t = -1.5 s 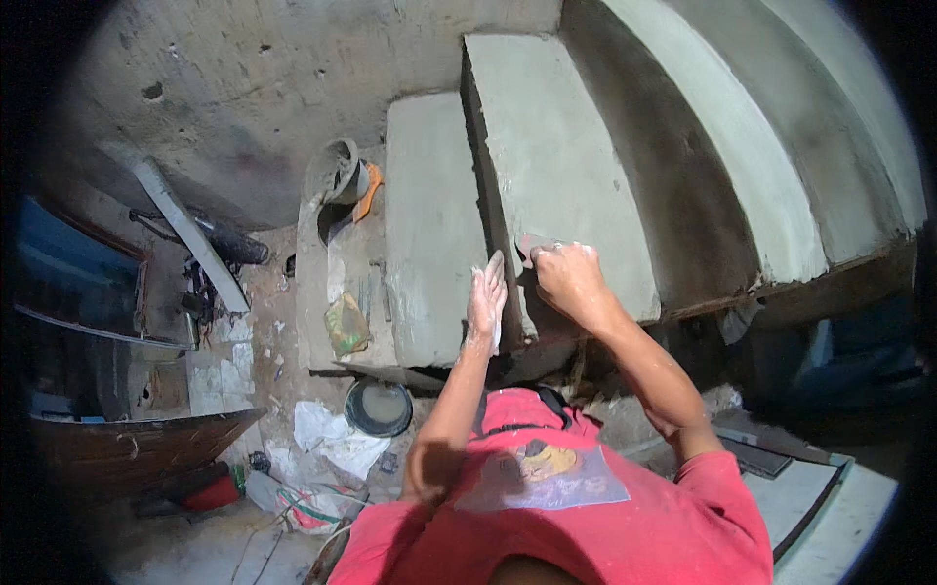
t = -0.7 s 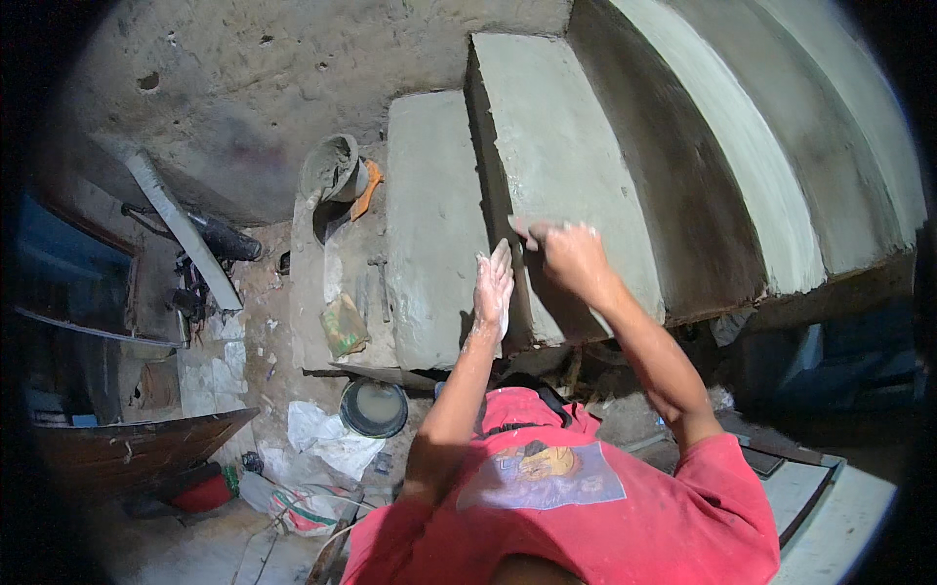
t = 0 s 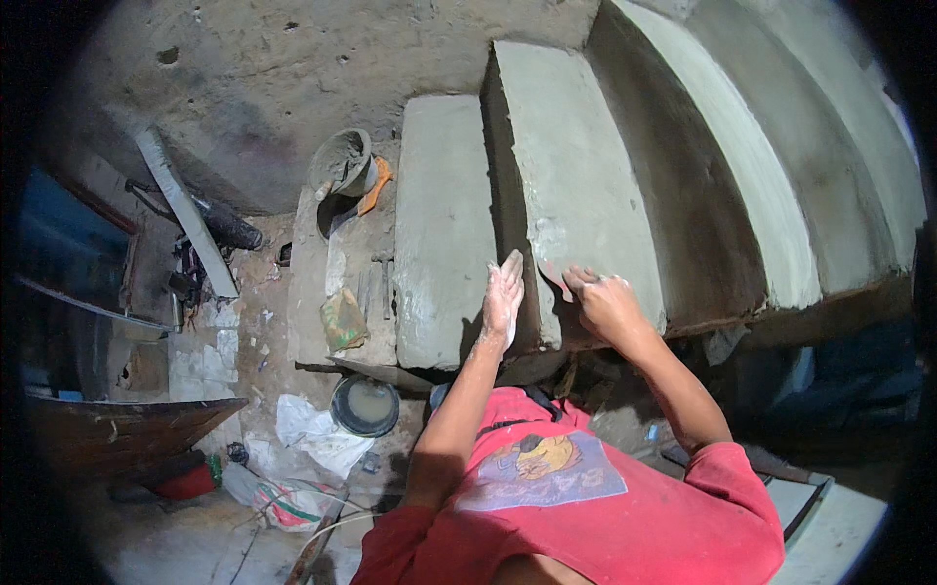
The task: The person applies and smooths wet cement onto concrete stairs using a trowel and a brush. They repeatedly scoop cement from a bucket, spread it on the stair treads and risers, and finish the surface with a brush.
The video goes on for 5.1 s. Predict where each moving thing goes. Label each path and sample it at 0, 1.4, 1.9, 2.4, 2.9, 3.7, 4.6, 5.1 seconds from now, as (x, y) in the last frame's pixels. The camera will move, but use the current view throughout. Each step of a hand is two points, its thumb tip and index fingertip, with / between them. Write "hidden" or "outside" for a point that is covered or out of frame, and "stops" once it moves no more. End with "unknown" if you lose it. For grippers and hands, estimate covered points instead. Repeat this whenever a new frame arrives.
pink flat cement scraper: (558, 275) (471, 157) (511, 114) (517, 183) (522, 243) (543, 261) (556, 253) (558, 259)
white cement-covered flat scraper: (512, 288) (511, 287) (518, 326) (510, 316) (509, 309) (509, 298) (512, 287) (514, 281)
left hand: (486, 262)/(512, 251) (488, 264)/(505, 258) (513, 302)/(518, 295) (503, 294)/(506, 288) (478, 296)/(500, 284) (492, 267)/(510, 257) (496, 268)/(514, 255) (499, 263)/(516, 250)
right hand: (587, 288)/(566, 259) (483, 161)/(492, 163) (492, 155)/(494, 142) (511, 215)/(513, 206) (507, 297)/(509, 276) (583, 282)/(552, 252) (579, 270)/(566, 250) (588, 273)/(570, 254)

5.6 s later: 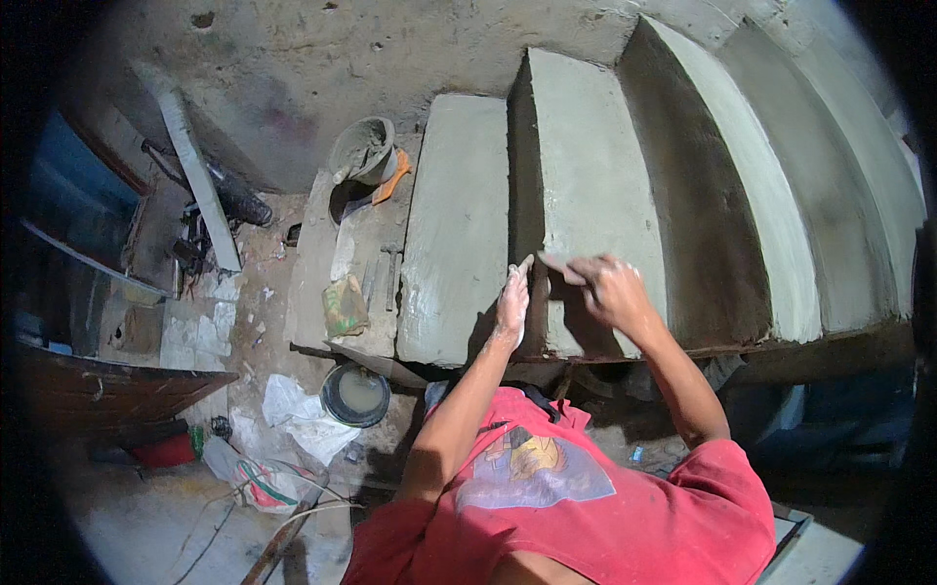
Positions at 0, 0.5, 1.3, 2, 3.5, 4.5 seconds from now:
pink flat cement scraper: (561, 268) (574, 264) (567, 249) (582, 274) (569, 319) (530, 235)
white cement-covered flat scraper: (524, 285) (524, 286) (523, 286) hidden (516, 308) (475, 347)
right hand: (592, 286)/(574, 262) (603, 285)/(584, 258) (594, 282)/(582, 250) (597, 282)/(583, 261) (593, 353)/(584, 319) (521, 270)/(519, 260)

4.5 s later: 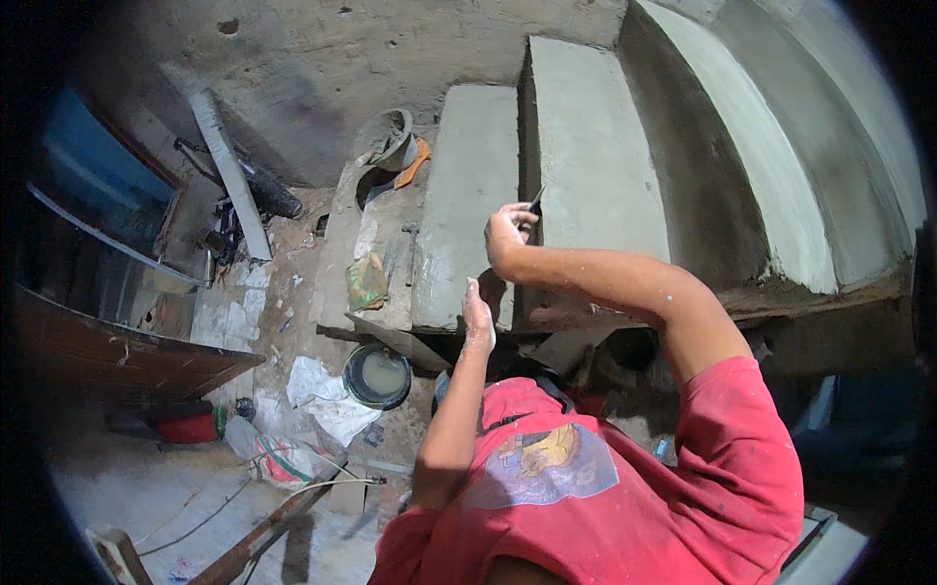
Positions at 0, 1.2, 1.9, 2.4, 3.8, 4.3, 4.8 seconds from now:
pink flat cement scraper: (534, 202) hidden (531, 194) (525, 255) (575, 261) (577, 155) (552, 129)
white cement-covered flat scraper: (485, 312) hidden hidden hidden (520, 260) stops
left hand: (469, 278)/(482, 276) (440, 283)/(464, 275) (466, 267)/(488, 262) (503, 287)/(509, 276) (504, 241)/(524, 240) (516, 245)/(532, 242) (516, 246)/(531, 243)
right hand: (526, 234)/(525, 227) (473, 309)/(475, 296) (514, 233)/(515, 222) (495, 301)/(500, 283) (596, 294)/(586, 259) (595, 171)/(583, 152) (573, 143)/(558, 129)

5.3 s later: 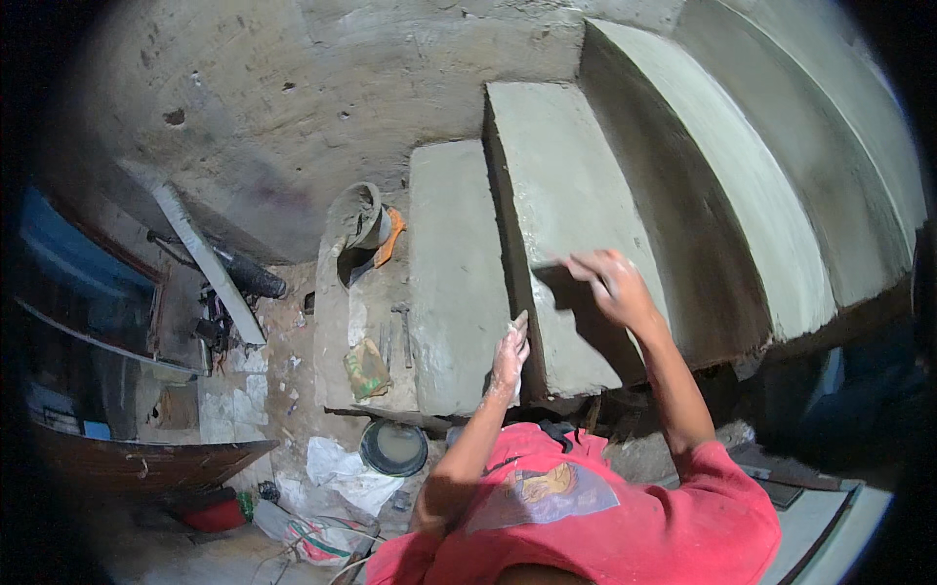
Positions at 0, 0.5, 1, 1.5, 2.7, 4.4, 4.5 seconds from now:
pink flat cement scraper: (568, 265) (609, 364) (624, 389) (596, 331) (584, 201) (556, 120) (556, 120)
white cement-covered flat scraper: (520, 335) (512, 363) (512, 400) hidden hidden hidden hidden
left hand: (508, 326)/(523, 315) (496, 343)/(515, 335) (489, 390)/(510, 378) (561, 391)/(552, 360) (598, 344)/(599, 308) stops
right hand: (599, 287)/(579, 262) (624, 376)/(609, 354) (640, 413)/(633, 386) (615, 342)/(608, 314) (606, 233)/(598, 216) (567, 139)/(566, 138) (565, 134)/(565, 132)

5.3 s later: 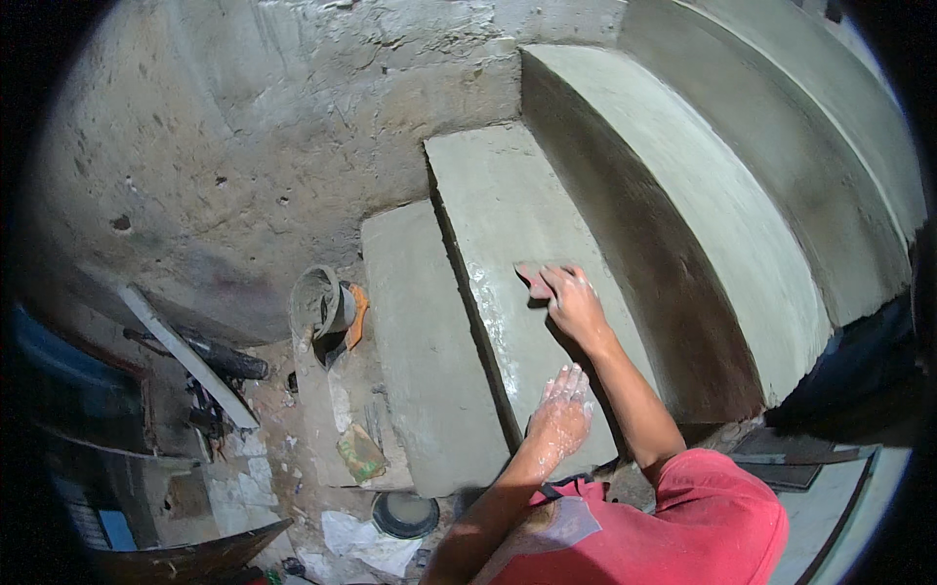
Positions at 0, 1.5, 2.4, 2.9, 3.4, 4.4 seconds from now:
pink flat cement scraper: (534, 281) (533, 568) outside outside (394, 541) (228, 457)
left hand: (586, 409)/(580, 374) outside outside outside/(389, 583) (362, 541)/(355, 533) (234, 461)/(235, 456)
right hand: (555, 291)/(544, 272) (578, 557)/(544, 560) outside outside/(402, 583) (408, 551)/(386, 534) (228, 465)/(233, 466)

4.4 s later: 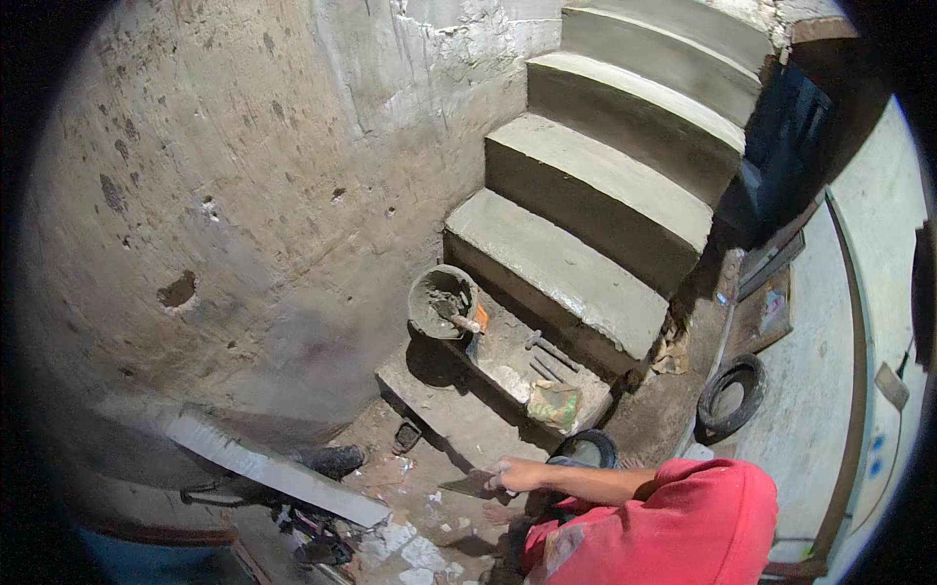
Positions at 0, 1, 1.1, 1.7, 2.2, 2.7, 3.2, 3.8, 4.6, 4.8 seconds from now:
pink flat cement scraper: (477, 483) (468, 349) (473, 333) (540, 280) (550, 281) (626, 219) (657, 178) (595, 159) (545, 138) (540, 132)
white cement-covered flat scraper: hidden hidden hidden (383, 263) hidden hidden hidden hidden (544, 174) (541, 173)
left hand: (431, 530)/(425, 526) (383, 414)/(376, 409) (378, 408)/(371, 402) (388, 260)/(384, 253) (476, 186)/(477, 178) (557, 174)/(555, 164) (550, 177)/(550, 169) (550, 174)/(554, 169) (544, 165)/(547, 161) (533, 164)/(536, 159)
right hand: (487, 486)/(487, 489) (474, 346)/(471, 356) (476, 334)/(476, 344) (537, 277)/(535, 281) (559, 281)/(559, 284) (635, 216)/(632, 222) (659, 184)/(664, 184) (605, 167)/(606, 163) (553, 144)/(553, 141) (545, 138)/(544, 133)

